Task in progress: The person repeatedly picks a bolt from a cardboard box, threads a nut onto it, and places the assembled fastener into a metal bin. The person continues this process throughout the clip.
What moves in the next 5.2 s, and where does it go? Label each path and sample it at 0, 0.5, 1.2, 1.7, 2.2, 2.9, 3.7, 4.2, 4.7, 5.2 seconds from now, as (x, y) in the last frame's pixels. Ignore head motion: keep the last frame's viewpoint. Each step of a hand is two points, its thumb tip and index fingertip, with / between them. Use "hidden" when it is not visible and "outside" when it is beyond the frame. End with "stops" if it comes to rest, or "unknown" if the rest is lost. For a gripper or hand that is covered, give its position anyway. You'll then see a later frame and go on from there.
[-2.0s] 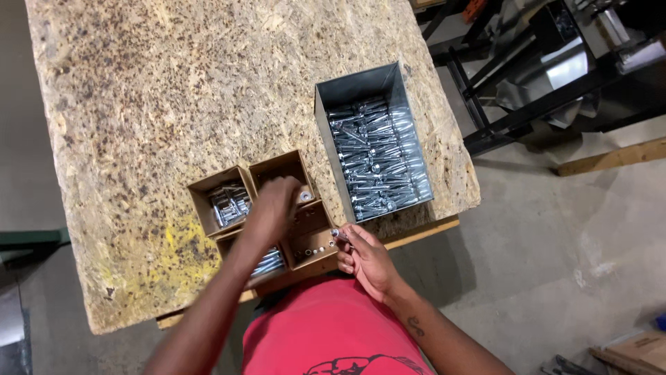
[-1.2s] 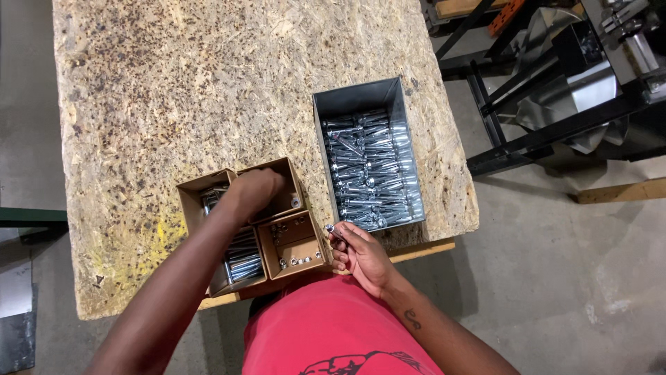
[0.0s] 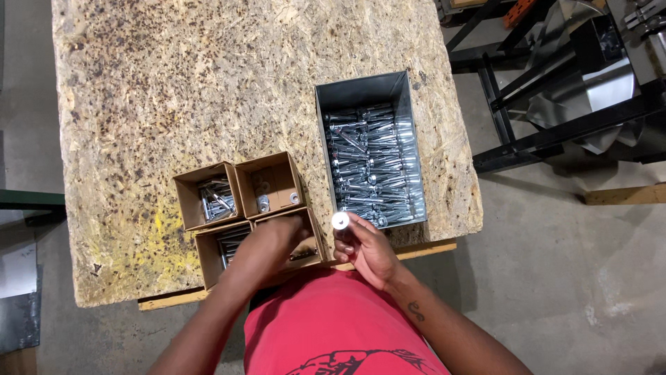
steel bolt with sleeve: (341, 228) (344, 229) (344, 227) (340, 231) (330, 231) (304, 238) (261, 255) (240, 259) (229, 260) (219, 263)
flat steel washer: (340, 220) (343, 221) (343, 219) (339, 223) (326, 227) (298, 237) hidden hidden (242, 251) (235, 255)
left hand: (301, 236)/(295, 240) (292, 242)/(294, 253) (295, 244)/(292, 253) (306, 231)/(314, 229) (315, 231)/(319, 226) (279, 236)/(288, 236) (238, 265)/(244, 262) (214, 270)/(218, 260) (202, 271)/(208, 262) (192, 284)/(202, 259)
right hand: (346, 220)/(335, 219) (348, 221)/(338, 220) (346, 221)/(340, 224) (346, 224)/(335, 223) (338, 221)/(327, 227) (309, 228)/(302, 235) (272, 242)/(264, 247) (258, 247)/(251, 249) (247, 250)/(240, 250) (244, 254)/(237, 257)

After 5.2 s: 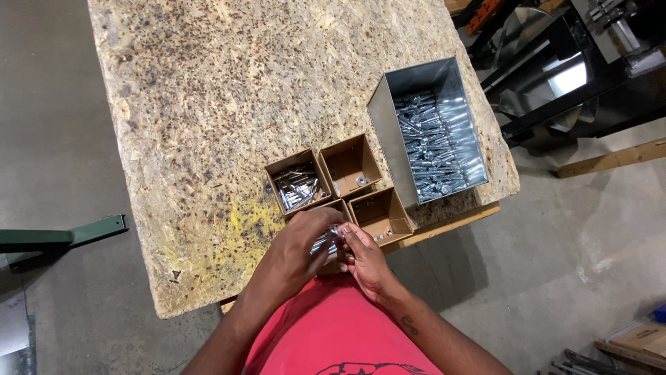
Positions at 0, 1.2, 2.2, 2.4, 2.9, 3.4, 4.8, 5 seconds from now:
steel bolt with sleeve: (337, 232) (400, 211) (430, 154) hidden hidden hidden hidden hidden
flat steel washer: (334, 230) (392, 212) hidden hidden hidden hidden hidden hidden
left hand: (334, 246)/(344, 219) (402, 210)/(400, 205) (312, 207)/(315, 202) (326, 231)/(327, 226) (317, 231)/(321, 232) (345, 222)/(343, 216) (343, 216)/(348, 209) (358, 220)/(364, 204)
right hand: (344, 228)/(335, 233) (398, 204)/(390, 213) (432, 164)/(426, 152) (425, 153)/(418, 143) (411, 162)/(404, 154) (363, 221)/(350, 208) (357, 222)/(344, 209) (357, 217)/(347, 205)

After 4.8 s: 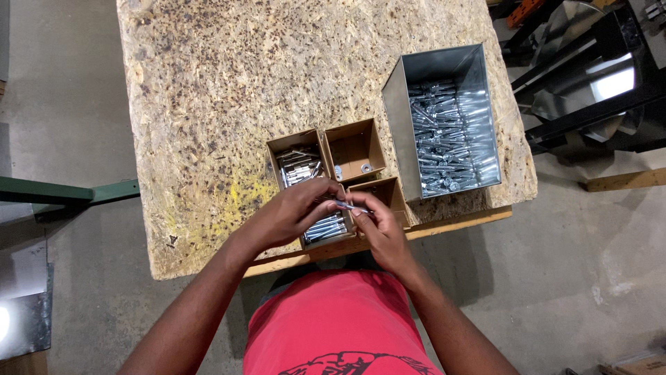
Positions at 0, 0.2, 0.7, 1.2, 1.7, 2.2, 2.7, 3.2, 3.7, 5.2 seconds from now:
steel bolt: (352, 207) (344, 202) (373, 192) (425, 185) (422, 177) (410, 178) (411, 180) (410, 179) (404, 182) (413, 192)
left hand: (337, 200)/(344, 194) (350, 206)/(360, 191) (349, 186)/(360, 171) (375, 213)/(379, 205) (367, 217)/(367, 224) (380, 210)/(376, 211) (336, 157)/(333, 165) (343, 159)/(339, 168) (363, 153)/(361, 147) (374, 201)/(373, 201)
right hand: (354, 209)/(342, 195) (354, 204)/(346, 190) (383, 199)/(372, 199) (432, 188)/(419, 195) (431, 179)/(418, 188) (418, 179)/(409, 185) (422, 181)/(413, 189) (420, 182)/(411, 188) (414, 184)/(405, 189) (421, 195)/(413, 195)

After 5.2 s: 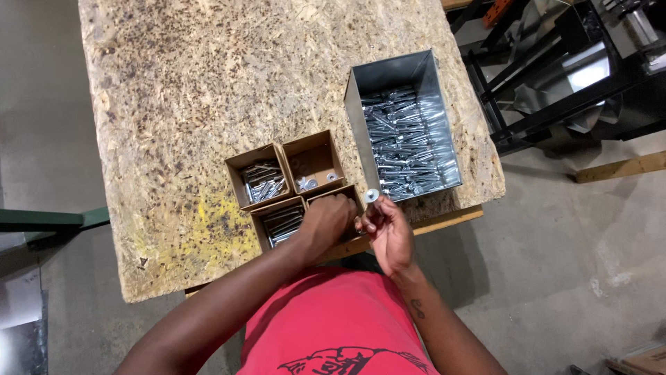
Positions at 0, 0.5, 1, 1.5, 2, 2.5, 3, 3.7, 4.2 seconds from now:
steel bolt: (373, 203) (370, 206) (369, 208) (381, 209) (375, 202) (375, 201) (369, 211) (359, 214) (358, 214)
flat steel washer: (371, 195) (368, 200) (366, 203) (375, 205) (368, 202) (366, 201) (361, 211) (350, 210) (348, 212)
small steel nut: hidden hidden hidden hidden (366, 198) (366, 198) (361, 207) (345, 208) (345, 211)
left hand: (344, 213)/(342, 213) (351, 224)/(342, 215) (338, 215)/(341, 212) (361, 209)/(356, 200) (367, 201)/(363, 191) (368, 201)/(362, 192) (363, 212)/(361, 204) (347, 215)/(340, 203) (347, 217)/(344, 203)
right hand: (381, 205)/(373, 206) (378, 209)/(371, 212) (378, 211)/(371, 214) (391, 209)/(384, 215) (384, 200)/(374, 211) (394, 194)/(380, 206) (379, 206)/(367, 222) (375, 212)/(359, 226) (371, 210)/(356, 225)

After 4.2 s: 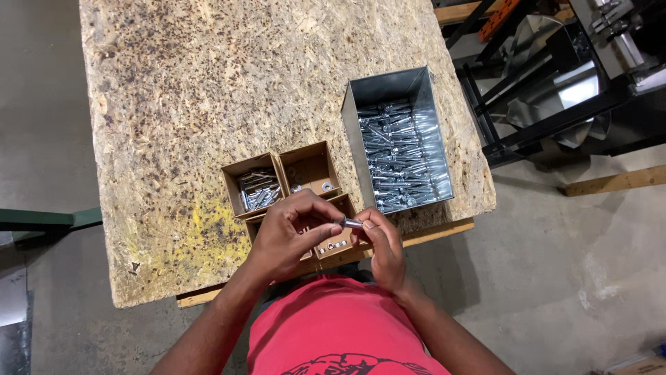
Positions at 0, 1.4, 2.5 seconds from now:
steel bolt: (353, 224) (354, 217) (371, 218)
left hand: (342, 228)/(339, 214) (352, 217)/(351, 209) (367, 217)/(366, 212)
right hand: (366, 221)/(351, 235) (361, 221)/(351, 227) (375, 217)/(365, 227)

